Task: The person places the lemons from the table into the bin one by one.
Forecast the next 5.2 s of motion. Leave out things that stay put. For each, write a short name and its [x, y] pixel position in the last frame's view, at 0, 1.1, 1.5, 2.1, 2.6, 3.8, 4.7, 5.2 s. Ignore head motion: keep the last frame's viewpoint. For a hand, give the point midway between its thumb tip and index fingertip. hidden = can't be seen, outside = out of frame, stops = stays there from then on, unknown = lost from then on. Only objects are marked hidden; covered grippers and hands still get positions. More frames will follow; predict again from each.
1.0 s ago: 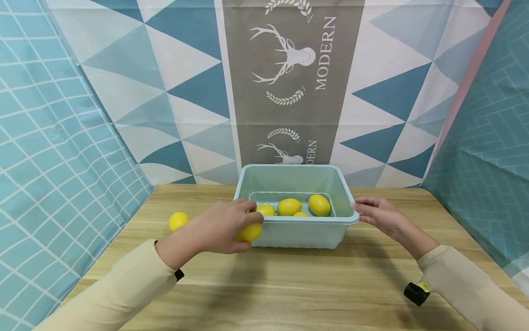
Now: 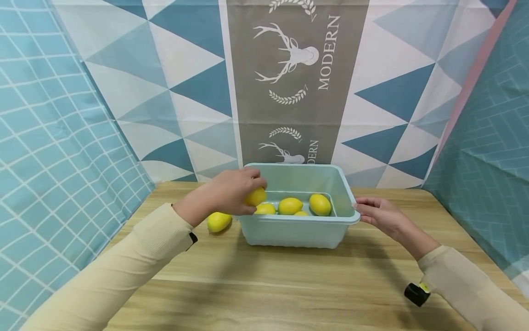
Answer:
yellow lemon: [255, 196] [267, 178] [279, 178] [294, 182] [299, 188] [274, 211] stops
left hand: [253, 201] [266, 182] [278, 183] [293, 187] [298, 196] [290, 195] [263, 192] [241, 183]

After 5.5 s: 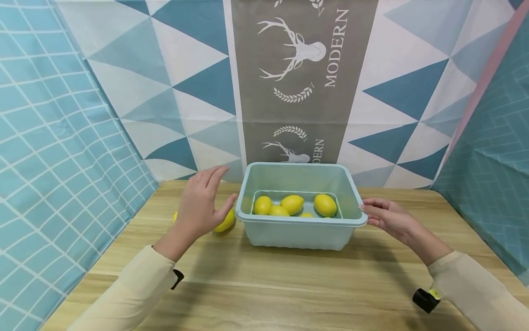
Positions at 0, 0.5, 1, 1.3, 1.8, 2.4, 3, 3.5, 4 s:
left hand: [226, 182] [213, 190] [221, 202] [222, 204] [224, 213] [224, 216] [229, 218] [229, 220] [227, 224]

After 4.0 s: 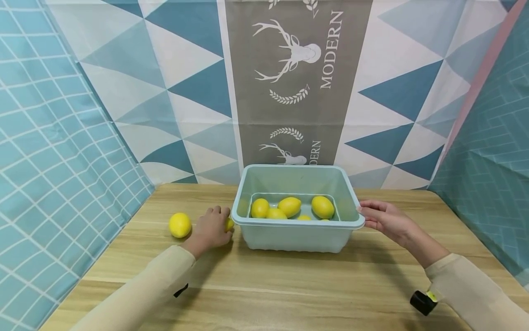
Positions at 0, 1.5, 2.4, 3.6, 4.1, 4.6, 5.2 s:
yellow lemon: [224, 224] [218, 212] [218, 200] [236, 186] [253, 179] [263, 170] [270, 168]
left hand: [223, 227] [217, 212] [216, 200] [234, 185] [254, 179] [263, 172] [274, 169]

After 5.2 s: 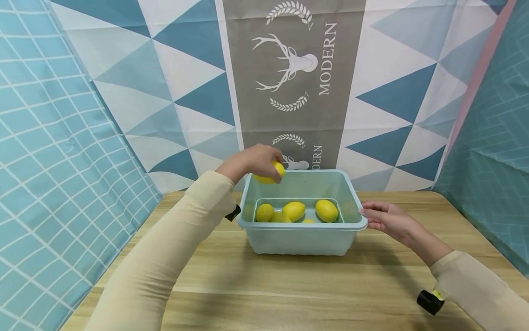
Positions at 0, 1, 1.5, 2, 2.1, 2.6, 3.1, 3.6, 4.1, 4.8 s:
yellow lemon: [271, 172] [302, 193] [303, 215] stops
left hand: [276, 173] [308, 195] [312, 187] [295, 198] [291, 201] [265, 210] [233, 216] [209, 220] [191, 222] [182, 230]

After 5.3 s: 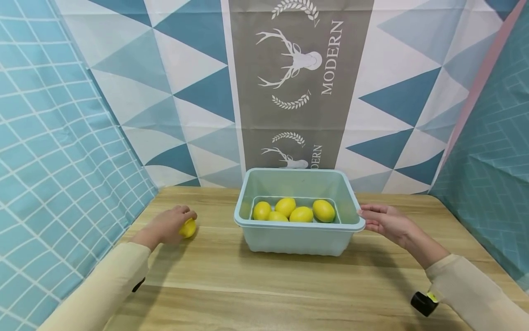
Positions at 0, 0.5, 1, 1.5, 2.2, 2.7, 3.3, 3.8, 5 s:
yellow lemon: [186, 227] [193, 222] [195, 227] [194, 235] [205, 243] [205, 235] [203, 215] [205, 211] [219, 205]
left hand: [184, 229] [192, 226] [194, 234] [190, 241] [201, 249] [203, 238] [200, 218] [201, 214] [216, 206]

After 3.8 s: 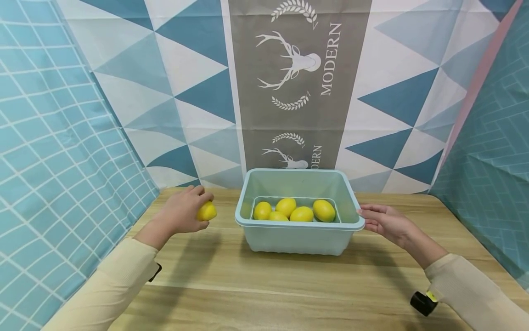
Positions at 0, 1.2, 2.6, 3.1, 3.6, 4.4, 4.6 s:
yellow lemon: [206, 211] [219, 204] [237, 188] [248, 186] [253, 180] [263, 177] [265, 177]
left hand: [202, 214] [217, 206] [236, 190] [246, 188] [252, 182] [260, 180] [263, 180]

